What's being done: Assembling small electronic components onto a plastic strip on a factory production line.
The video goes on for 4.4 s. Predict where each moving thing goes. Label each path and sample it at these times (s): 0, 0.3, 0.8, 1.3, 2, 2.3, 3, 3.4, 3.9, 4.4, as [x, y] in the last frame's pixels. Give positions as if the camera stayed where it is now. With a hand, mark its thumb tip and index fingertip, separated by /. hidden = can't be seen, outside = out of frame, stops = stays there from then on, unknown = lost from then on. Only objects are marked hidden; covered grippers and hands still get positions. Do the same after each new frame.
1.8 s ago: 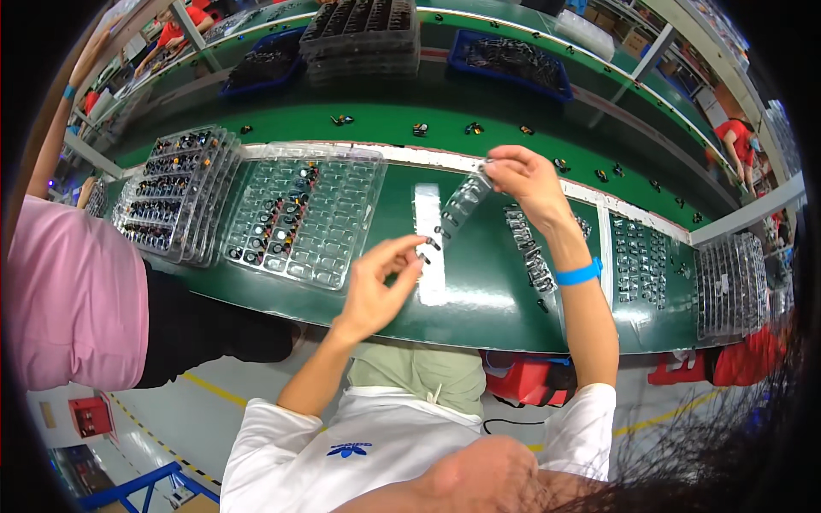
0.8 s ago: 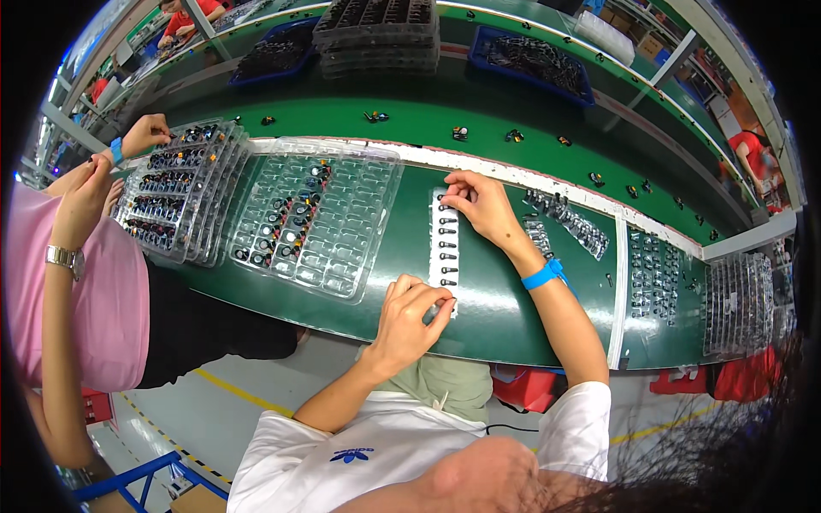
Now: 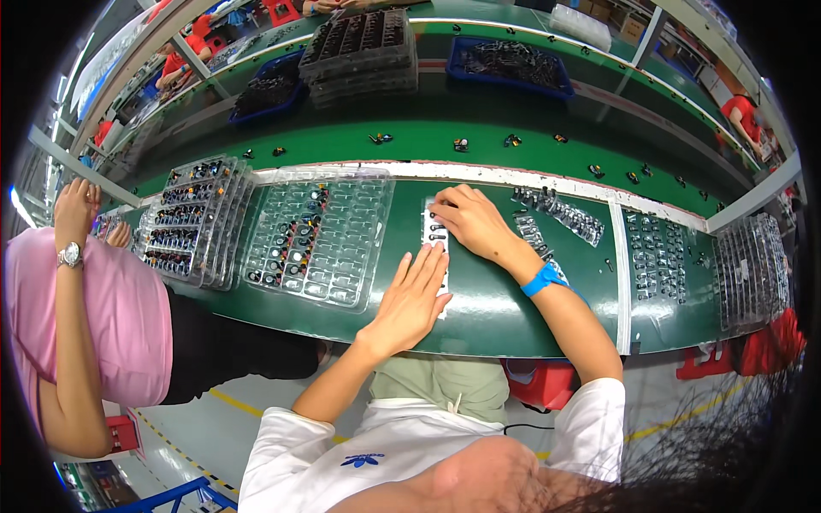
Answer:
clear film strip with black parts: [437, 249] [442, 248] [440, 253] [446, 263] stops
small wired earbud body: [319, 192] [319, 192] [319, 192] [366, 203] [452, 225] [451, 241] [450, 242] [452, 246] [455, 230] [454, 241]
small black earbud cover: hidden hidden hidden hidden [476, 220] [464, 239] [456, 244] [456, 246] [457, 233] [456, 241]
left hand: [447, 295]/[445, 253] [461, 295]/[456, 259] [456, 281]/[453, 254] [321, 192]/[332, 183] [441, 231]/[443, 204] [442, 251]/[441, 224] [449, 259]/[450, 234] [447, 256]/[450, 238] [445, 254]/[448, 233] [442, 251]/[448, 230]
right hand: [439, 220]/[431, 210] [450, 217]/[447, 207] [450, 223]/[448, 219] [460, 225]/[457, 216] [484, 230]/[482, 219] [477, 249]/[474, 236] [470, 256]/[465, 244] [463, 258]/[466, 243] [461, 254]/[462, 243] [459, 250]/[460, 243]

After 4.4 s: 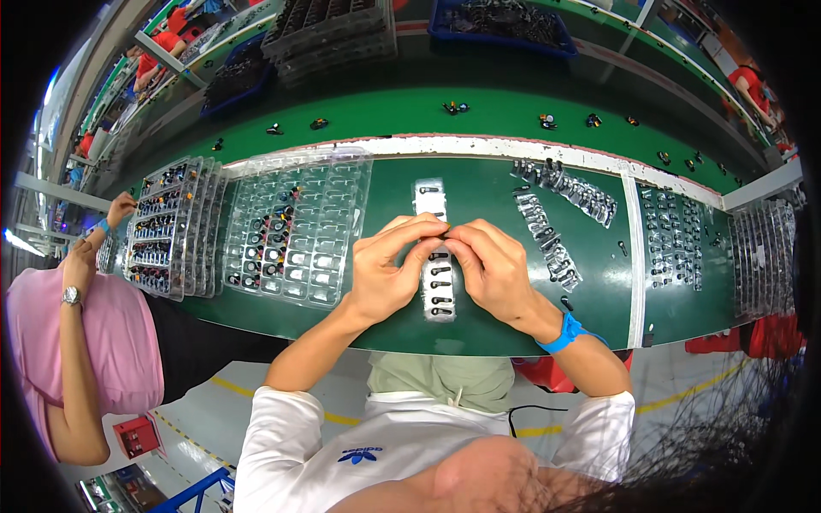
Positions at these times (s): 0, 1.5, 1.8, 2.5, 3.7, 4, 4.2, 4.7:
clear film strip with black parts: [437, 258] [437, 258] [437, 258] [437, 258] [404, 257] [409, 249] [411, 269] [411, 269]
white backing strip: [436, 254] [436, 254] [436, 254] [436, 254] [402, 258] [407, 250] [409, 267] [409, 267]
small wired earbud body: [443, 236] [442, 260] [438, 269] [394, 112] [419, 109] stops
small black earbud cover: [445, 236] [446, 261] [442, 267] [393, 112] [419, 109] stops
small wired earbud body: [289, 194] [289, 194] [289, 194] [289, 194] [281, 186] [407, 263] [429, 270] [434, 237]
small black earbud cover: [430, 190] [430, 190] [430, 190] hidden hidden hidden [450, 184] [464, 230]
left hand: [432, 244]/[437, 221] [443, 270]/[436, 245] [450, 284]/[435, 260] [398, 152]/[392, 135] [290, 192]/[290, 179] [405, 272]/[407, 256] [427, 277]/[429, 261] [424, 246]/[429, 226]
right hand: [450, 243]/[451, 235] [461, 245]/[451, 275] [456, 256]/[451, 292] [436, 201]/[430, 194] [421, 189]/[424, 183] [430, 185]/[432, 181] [455, 185]/[454, 179] [476, 231]/[469, 221]

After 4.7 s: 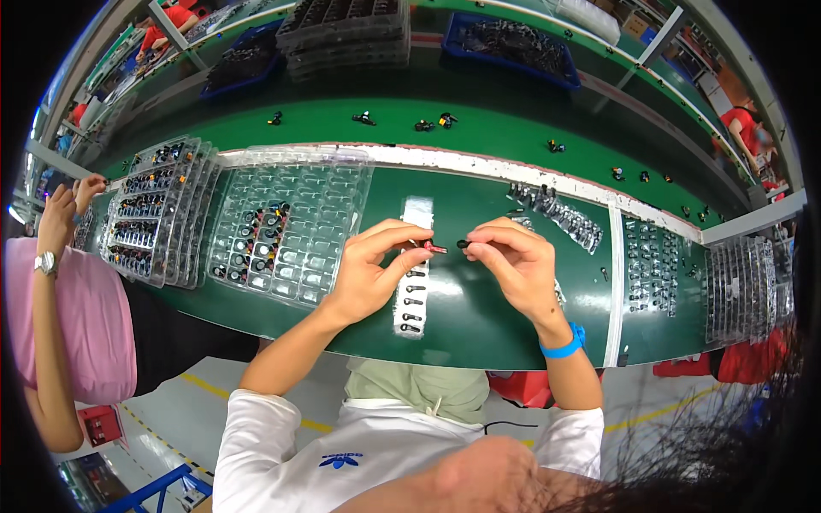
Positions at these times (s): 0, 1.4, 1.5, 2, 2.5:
small black earbud cover: [466, 244] [440, 257] [440, 259] [435, 257] [432, 257]
left hand: [422, 256]/[429, 237] [425, 272]/[430, 251] [424, 272]/[431, 253] [422, 269]/[430, 254] [425, 269]/[424, 241]
right hand: [475, 246]/[469, 236] [445, 270]/[446, 256] [445, 271]/[447, 260] [439, 267]/[443, 261] [444, 253]/[429, 255]

